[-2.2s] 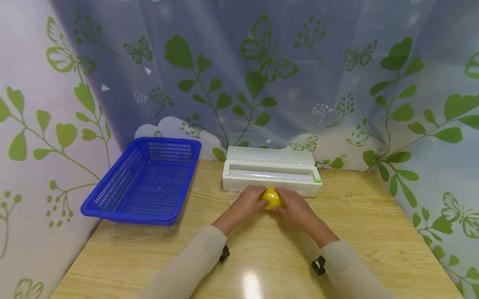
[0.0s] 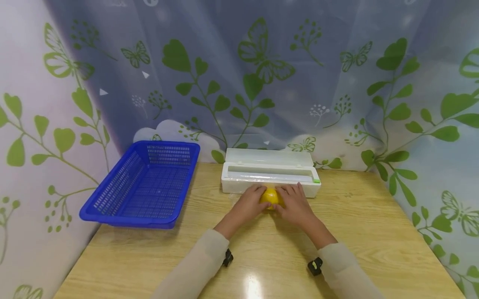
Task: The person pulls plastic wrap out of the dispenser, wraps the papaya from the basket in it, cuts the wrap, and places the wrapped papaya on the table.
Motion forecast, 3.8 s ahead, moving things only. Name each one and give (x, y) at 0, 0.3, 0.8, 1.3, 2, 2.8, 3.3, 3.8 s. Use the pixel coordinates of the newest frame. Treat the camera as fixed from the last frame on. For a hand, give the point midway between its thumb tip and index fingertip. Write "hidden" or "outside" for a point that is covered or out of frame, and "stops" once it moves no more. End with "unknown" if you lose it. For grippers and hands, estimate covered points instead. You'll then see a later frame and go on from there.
left hand: (267, 194) (266, 194) (265, 195) (269, 193) (304, 178) (314, 179) stops
right hand: (273, 194) (272, 195) (274, 196) (286, 192) (310, 178) stops

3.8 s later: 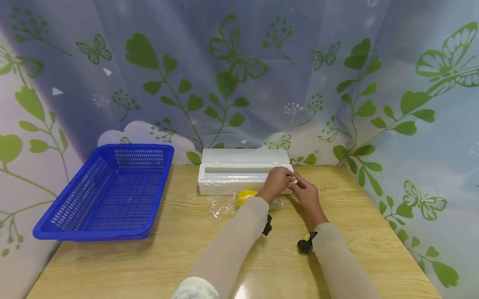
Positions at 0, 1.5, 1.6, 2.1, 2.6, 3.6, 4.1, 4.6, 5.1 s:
clear plastic wrap sheet: (237, 198) (237, 198) (237, 198) (237, 198) (243, 198) (243, 197) (242, 197) (242, 203) (244, 207)
left hand: (291, 176) (205, 174) (202, 174) (205, 174) (209, 175) (211, 177) (210, 177) (209, 181) (208, 189)
right hand: (288, 176) (287, 176) (286, 176) (288, 176) (286, 177) (286, 179) (286, 180) (288, 189) (289, 198)

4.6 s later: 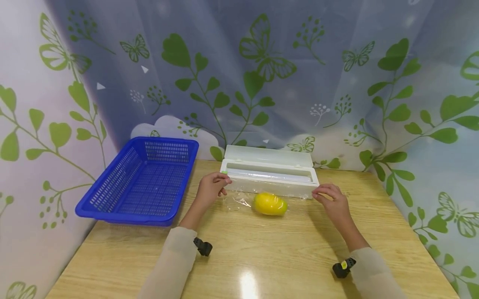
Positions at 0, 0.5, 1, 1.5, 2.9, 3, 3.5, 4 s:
left hand: (231, 177) (229, 185) (229, 197) (233, 194) (234, 201) (235, 202) (233, 196) (257, 202)
right hand: (309, 191) (310, 201) (308, 205) (304, 198) (292, 209) (292, 210) (292, 205) (273, 195)

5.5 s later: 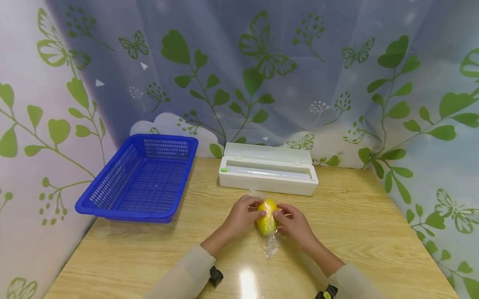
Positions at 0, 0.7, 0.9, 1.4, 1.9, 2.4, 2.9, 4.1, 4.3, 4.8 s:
right hand: (273, 206) (274, 217) (271, 228) (262, 252) (262, 248) (266, 234) (267, 220) (268, 215) (268, 214) (267, 211)

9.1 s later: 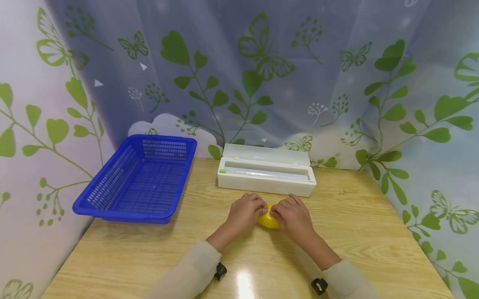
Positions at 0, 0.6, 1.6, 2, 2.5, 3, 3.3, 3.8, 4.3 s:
clear plastic wrap sheet: (269, 217) (271, 217) (277, 227) (276, 227) (274, 227) (274, 225) (275, 217) stops
left hand: (265, 208) (265, 202) (275, 204) (276, 204) (276, 204) (276, 209) (275, 211) (274, 205) (276, 205)
right hand: (270, 209) (273, 214) (284, 230) (280, 242) (273, 247) (274, 241) (277, 224) (278, 208) (275, 207)

